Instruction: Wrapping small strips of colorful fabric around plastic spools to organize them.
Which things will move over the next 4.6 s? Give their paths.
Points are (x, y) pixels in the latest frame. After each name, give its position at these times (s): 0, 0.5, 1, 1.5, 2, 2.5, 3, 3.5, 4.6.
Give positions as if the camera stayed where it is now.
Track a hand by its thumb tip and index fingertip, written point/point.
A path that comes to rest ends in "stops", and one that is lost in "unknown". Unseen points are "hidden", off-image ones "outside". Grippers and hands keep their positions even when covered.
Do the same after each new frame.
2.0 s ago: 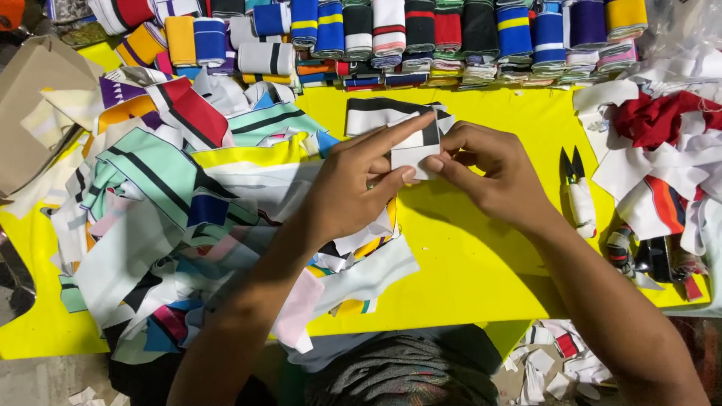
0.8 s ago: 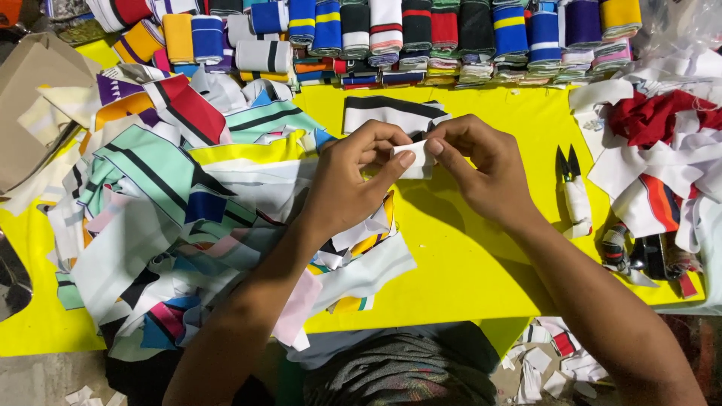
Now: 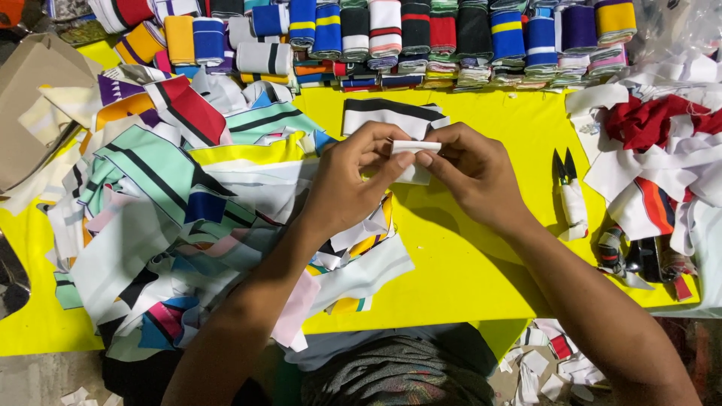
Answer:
left hand: (411, 157)/(408, 139) (402, 157)/(407, 143) (386, 150)/(405, 145) (405, 156)/(405, 141) (405, 158)/(394, 120) (398, 153)/(400, 138) (396, 148)/(402, 138) (381, 143)/(404, 140) (410, 163)/(409, 146)
right hand: (426, 160)/(422, 144) (429, 161)/(423, 144) (440, 158)/(429, 150) (431, 155)/(431, 120) (425, 161)/(424, 143) (425, 160)/(419, 143) (429, 155)/(424, 137) (436, 157)/(426, 143) (420, 162)/(417, 139)

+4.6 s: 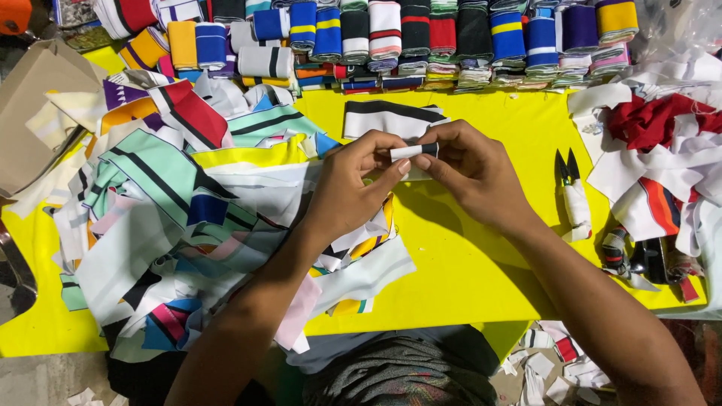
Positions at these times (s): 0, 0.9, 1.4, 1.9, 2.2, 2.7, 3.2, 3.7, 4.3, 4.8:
left hand: (410, 166)/(409, 149) (405, 164)/(407, 147) (381, 160)/(401, 149) (405, 168)/(406, 151) (405, 163)/(403, 136) (407, 167)/(406, 150) (396, 161)/(407, 148) (406, 170)/(407, 151) (407, 162)/(407, 141) (406, 161)/(410, 151)
right hand: (420, 165)/(417, 142) (428, 164)/(420, 146) (443, 165)/(421, 149) (422, 168)/(417, 136) (422, 172)/(418, 145) (424, 166)/(418, 149) (430, 162)/(419, 147) (432, 159)/(416, 148) (425, 167)/(422, 148) (422, 166)/(418, 151)

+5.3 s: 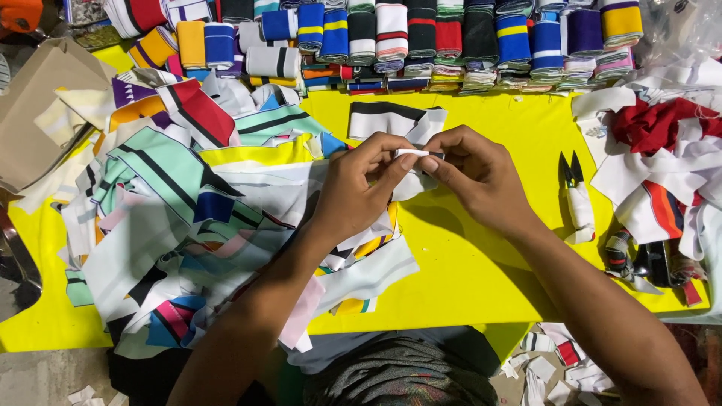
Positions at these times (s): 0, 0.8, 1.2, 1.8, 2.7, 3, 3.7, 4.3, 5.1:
left hand: (412, 156)/(415, 148) (411, 161)/(412, 146) (408, 160)/(409, 145) (387, 156)/(403, 146) (408, 162)/(408, 141) (411, 162)/(409, 148) (431, 176)/(417, 126) (420, 170)/(409, 111) (401, 153)/(412, 146)

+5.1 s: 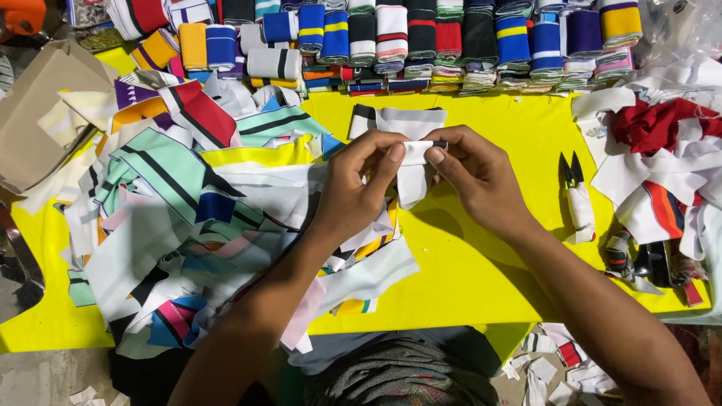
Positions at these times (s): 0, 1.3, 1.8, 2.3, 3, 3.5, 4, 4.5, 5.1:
white fabric strip with black stripe: (415, 153) (435, 141) (438, 148) (458, 144) (421, 153) (420, 159) (418, 152) (419, 152) (417, 164)
left hand: (401, 153)/(412, 146) (434, 190)/(428, 165) (429, 195)/(426, 175) (429, 184)/(429, 177) (406, 162)/(408, 143) (393, 152)/(405, 140) (413, 161)/(408, 132) (413, 162)/(411, 142) (397, 160)/(406, 151)
right hand: (435, 156)/(423, 142) (462, 135)/(459, 118) (493, 119)/(490, 100) (517, 105)/(519, 92) (437, 156)/(429, 138) (444, 158)/(433, 141) (434, 163)/(426, 139) (432, 164)/(425, 143) (447, 164)/(427, 144)

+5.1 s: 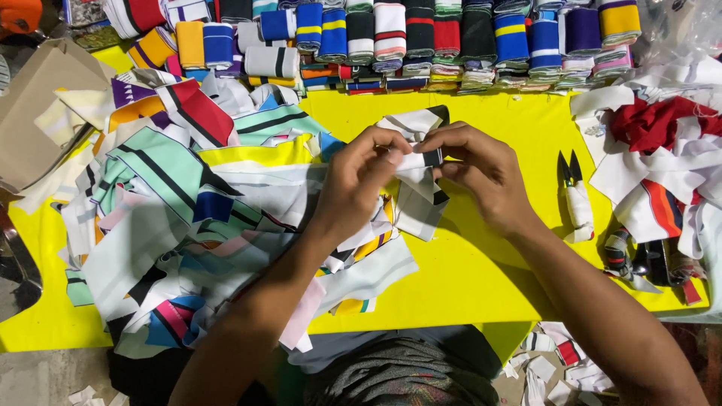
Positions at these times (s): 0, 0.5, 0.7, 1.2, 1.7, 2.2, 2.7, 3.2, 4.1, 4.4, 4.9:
left hand: (396, 158)/(405, 149) (416, 166)/(411, 140) (415, 164)/(413, 141) (414, 160)/(416, 139) (388, 152)/(407, 142) (413, 162)/(410, 142) (407, 157)/(413, 141) (407, 161)/(411, 146) (417, 163)/(413, 143) (409, 162)/(411, 145) (410, 165)/(411, 145)
right hand: (446, 163)/(426, 143) (433, 163)/(427, 143) (433, 160)/(428, 138) (434, 158)/(426, 138) (446, 161)/(432, 143) (435, 153)/(439, 111) (426, 164)/(421, 132) (427, 164)/(428, 146) (432, 159)/(428, 142) (431, 163)/(425, 144) (433, 161)/(428, 131)

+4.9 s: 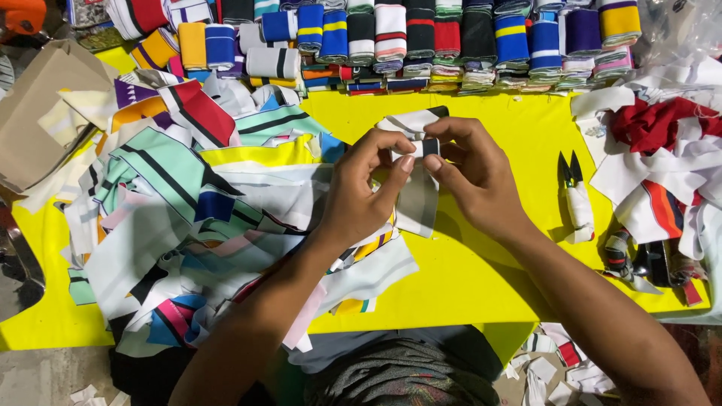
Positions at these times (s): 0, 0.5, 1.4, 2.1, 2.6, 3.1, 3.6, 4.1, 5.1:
left hand: (411, 165)/(412, 145) (414, 166)/(411, 150) (413, 163)/(413, 145) (389, 148)/(407, 135) (417, 165)/(411, 145) (413, 161)/(411, 143) (390, 152)/(406, 141) (413, 165)/(413, 136) (415, 164)/(415, 147)
right hand: (434, 161)/(430, 131) (431, 163)/(422, 146) (435, 162)/(427, 147) (443, 160)/(435, 140) (433, 160)/(427, 127) (429, 166)/(421, 147) (444, 161)/(433, 145) (433, 156)/(423, 138) (435, 159)/(424, 146)

